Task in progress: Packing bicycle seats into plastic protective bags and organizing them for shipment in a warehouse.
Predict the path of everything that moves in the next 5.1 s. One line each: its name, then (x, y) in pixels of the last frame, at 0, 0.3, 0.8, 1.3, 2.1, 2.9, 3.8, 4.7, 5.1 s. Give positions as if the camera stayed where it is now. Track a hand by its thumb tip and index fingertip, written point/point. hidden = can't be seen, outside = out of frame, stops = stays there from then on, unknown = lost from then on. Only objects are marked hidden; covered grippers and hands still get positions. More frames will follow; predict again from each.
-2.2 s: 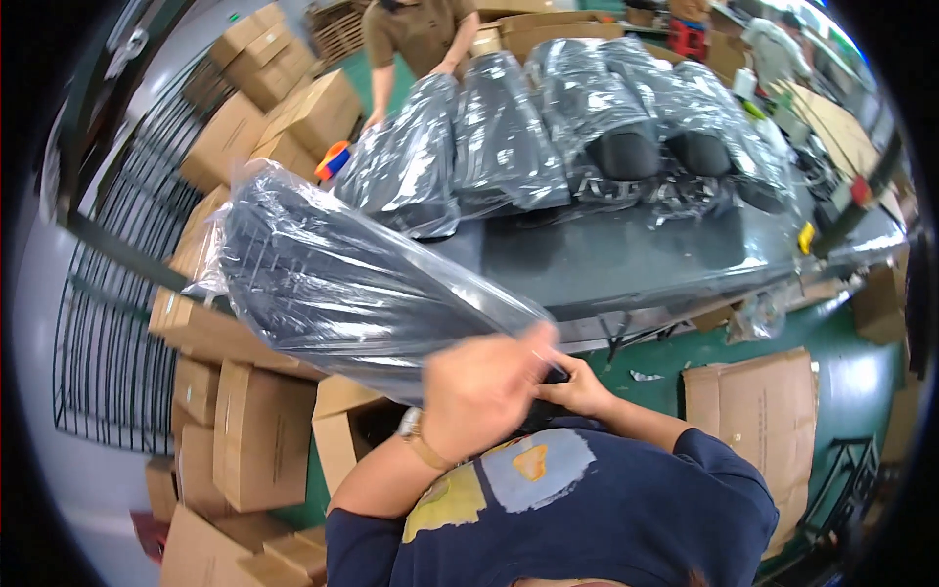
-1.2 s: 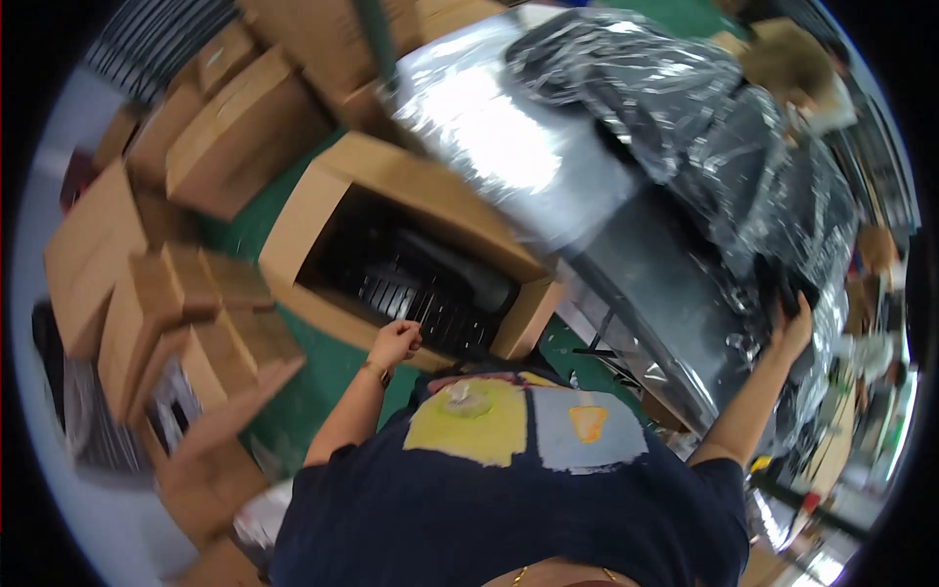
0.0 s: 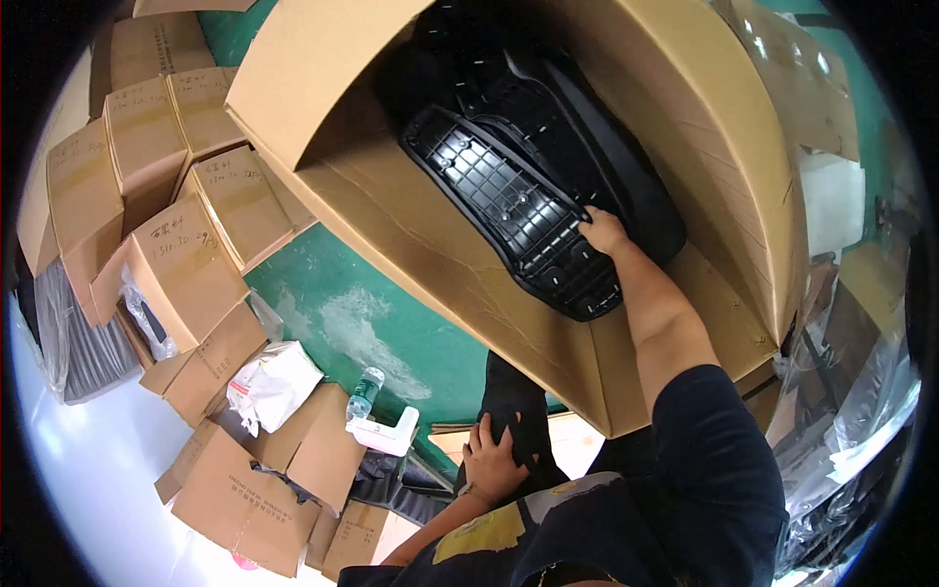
black MACFOX bicycle seat: (514, 213) (549, 263) (685, 514) (709, 585) hidden hidden (639, 344) (622, 522) hidden
left hand: (530, 459)/(513, 417) (530, 446)/(507, 404) (583, 519)/(609, 568) outside outside (268, 532)/(431, 574) (377, 395)/(472, 384) (471, 433)/(608, 372) outside/(728, 481)
right hand: (581, 226)/(586, 208) (613, 259)/(626, 249) (823, 367)/(797, 329) (868, 439)/(842, 458) unknown

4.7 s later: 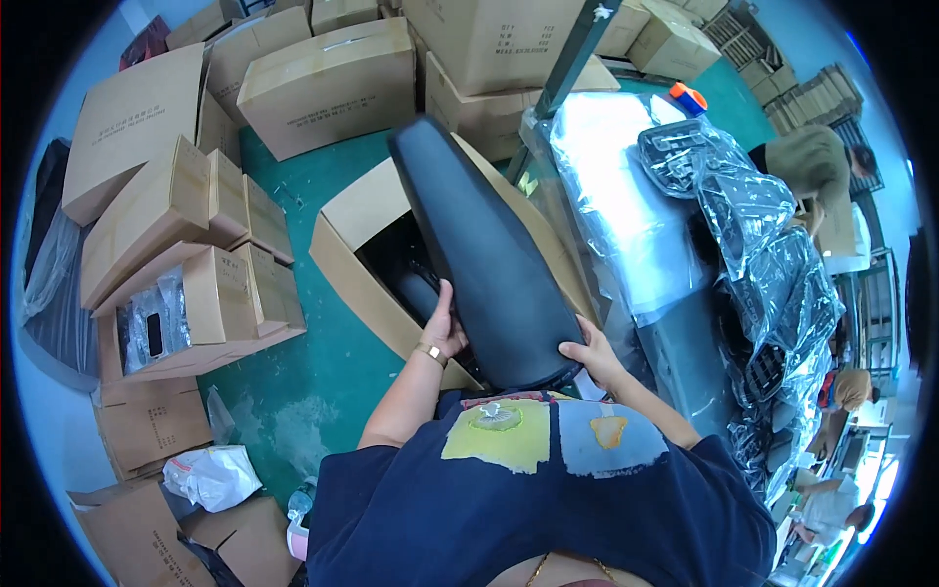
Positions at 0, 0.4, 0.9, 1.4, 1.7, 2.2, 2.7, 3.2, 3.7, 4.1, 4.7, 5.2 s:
black MACFOX bicycle seat: (484, 264) (505, 157) (651, 265) (651, 288) (652, 306) (653, 350) (654, 347) (637, 342) (664, 383) (657, 415) (662, 396) (665, 370)
left hand: (443, 278)/(482, 290) (436, 221)/(474, 214) (513, 248)/(502, 204) (552, 283)/(562, 244) (590, 323)/(612, 286) (723, 464)/(760, 426) unknown
right hand: (559, 344)/(559, 315) (594, 339)/(591, 303) (743, 335)/(710, 304) (754, 364)/(719, 345) (712, 384)/(693, 376) (661, 429)/(644, 389) (661, 427)/(652, 392) (651, 427)/(644, 391) (667, 452)/(656, 429) (655, 489)/(648, 461) (673, 466)/(663, 441) (682, 440)/(671, 421)

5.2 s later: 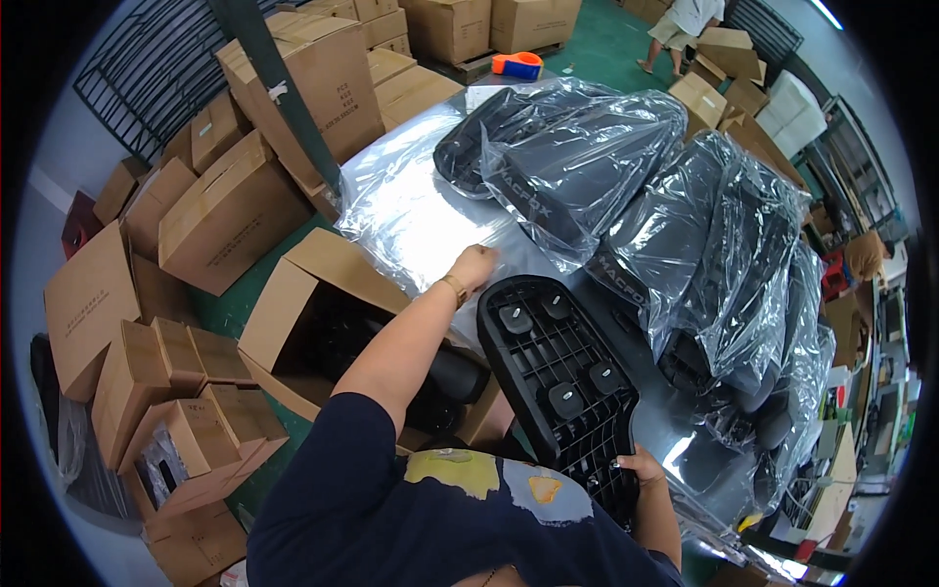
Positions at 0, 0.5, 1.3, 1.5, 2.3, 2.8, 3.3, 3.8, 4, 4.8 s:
black MACFOX bicycle seat: (569, 393) (575, 380) (550, 343) (559, 343) (499, 327) (499, 327) (499, 327) (475, 299) (451, 318) (493, 339)
clear plastic bag: (425, 227) (436, 249) (219, 320) (277, 342) (411, 371) (326, 296) (380, 193) (382, 182) (376, 194) (378, 203)
left hand: (501, 255)/(499, 261) (418, 208)/(426, 209) (73, 386)/(67, 364) (158, 373)/(157, 358) (403, 402)/(391, 394) (233, 318)/(237, 313) (430, 272)/(431, 269) (397, 260)/(391, 252) (382, 252)/(382, 251) (416, 274)/(418, 258)
right hand: (618, 463)/(607, 441) (620, 437)/(605, 421) (606, 362)/(598, 344) (606, 346)/(612, 318) (432, 314)/(426, 304) (331, 184)/(345, 195) (483, 221)/(488, 221) (467, 198)/(481, 211) (480, 217)/(487, 225) (552, 462)/(548, 444)

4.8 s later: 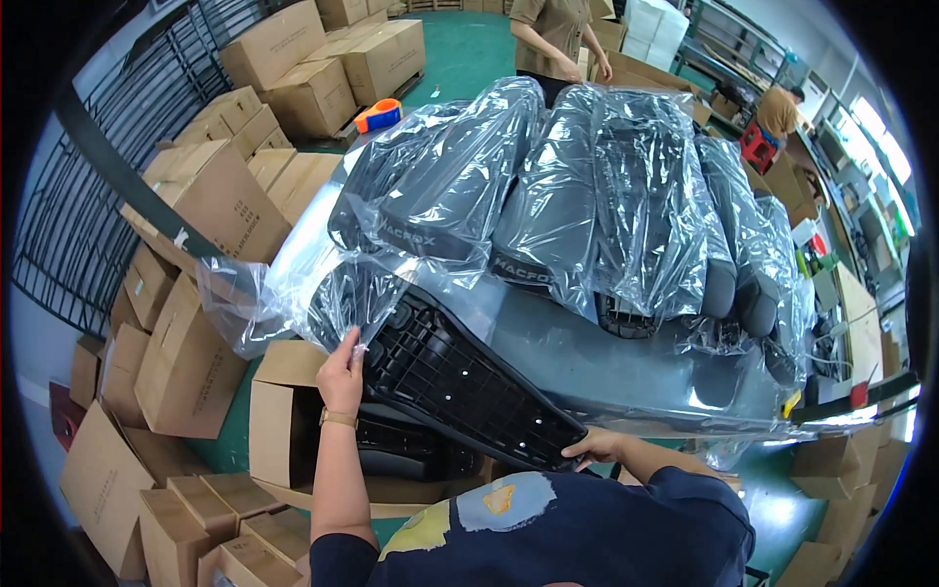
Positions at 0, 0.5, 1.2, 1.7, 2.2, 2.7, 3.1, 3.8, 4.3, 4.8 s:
black MACFOX bicycle seat: (440, 374) (405, 384) (330, 426) (314, 429) (202, 403) (378, 311) (626, 177) (640, 200) stops
clear plastic bag: (301, 301) (300, 335) (284, 404) (310, 401) (231, 369) (385, 292) (625, 184) (639, 201) stops
left hand: (358, 348)/(354, 333) (375, 347)/(375, 332) (394, 413)/(393, 412) (273, 494)/(266, 461) (201, 443)/(165, 411) (182, 283)/(224, 225) (550, 279)/(543, 207) (365, 448)/(368, 448) (426, 481)/(428, 485) (408, 436)/(405, 445)
right hand: (564, 453)/(554, 438) (552, 452)/(543, 441) (494, 463)/(479, 445) (454, 450)/(440, 441) (459, 468)/(429, 431) (556, 443)/(548, 394) (655, 344)/(649, 317) (703, 334)/(675, 316) (505, 373)/(514, 367) (526, 374)/(534, 370)

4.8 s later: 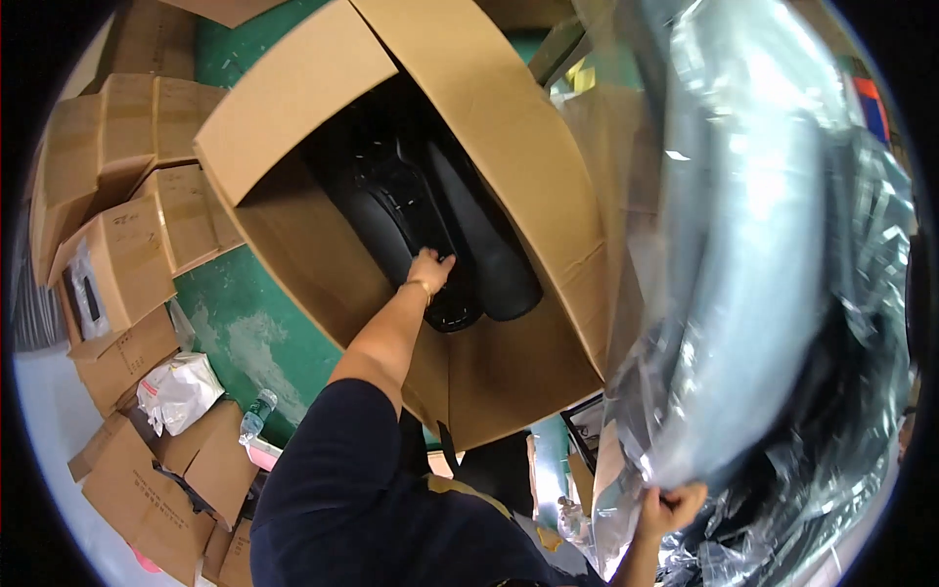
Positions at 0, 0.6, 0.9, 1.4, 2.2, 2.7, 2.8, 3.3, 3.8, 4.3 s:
black MACFOX bicycle seat: (403, 220) (400, 237) (388, 292) (437, 514) (569, 416) (595, 521) (522, 545) outside outside outside
left hand: (449, 256)/(431, 252) (403, 197)/(406, 210) (327, 239)/(342, 260) (436, 461)/(450, 465) (346, 452)/(394, 430) outside outside unknown
right hand: (659, 482)/(670, 501) (663, 472)/(672, 495) (669, 460)/(678, 470) (560, 558)/(604, 503) (611, 491)/(604, 494) (603, 521)/(621, 509) (615, 525)/(644, 507) (649, 559)/(697, 567) (646, 526)/(700, 534) (635, 579)/(707, 573)

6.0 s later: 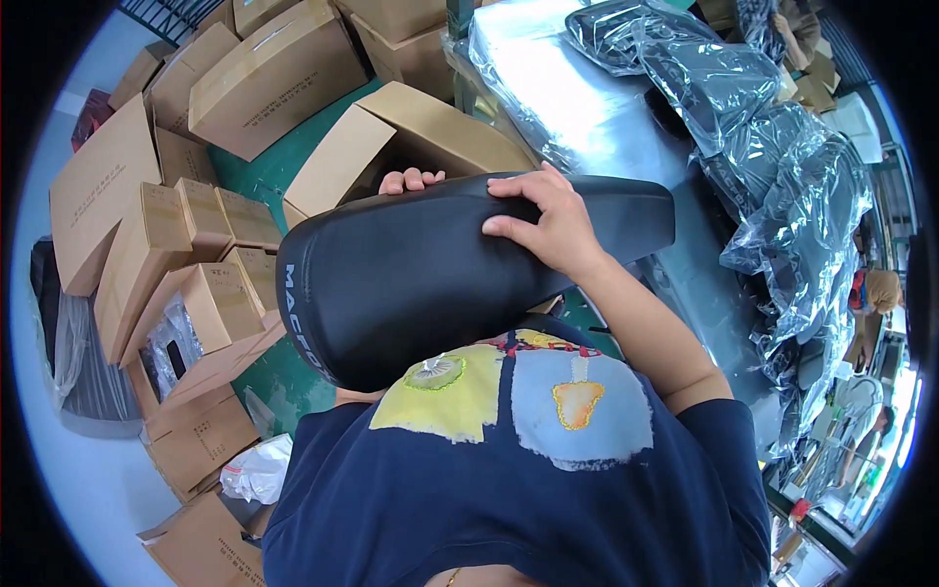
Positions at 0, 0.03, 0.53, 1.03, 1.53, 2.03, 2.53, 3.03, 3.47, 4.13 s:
black MACFOX bicycle seat: (462, 264) (462, 264) (466, 264) (466, 265) (469, 268) (468, 266) (473, 266) (481, 266) (480, 256) (451, 220)
left hand: (382, 210)/(394, 193) (382, 210)/(393, 193) (376, 210)/(385, 191) (375, 221)/(387, 200) (382, 211)/(388, 195) (383, 206)/(388, 195) (384, 205)/(396, 190) (386, 208)/(398, 194) (388, 194)/(405, 179) (348, 235)/(361, 188)
right hand: (494, 235)/(495, 189) (492, 229)/(493, 187) (478, 262)/(492, 193) (491, 281)/(487, 198) (481, 223)/(500, 194) (494, 280)/(499, 192) (509, 188)/(517, 186) (541, 266)/(553, 209) (504, 279)/(535, 194) (561, 287)/(569, 238)

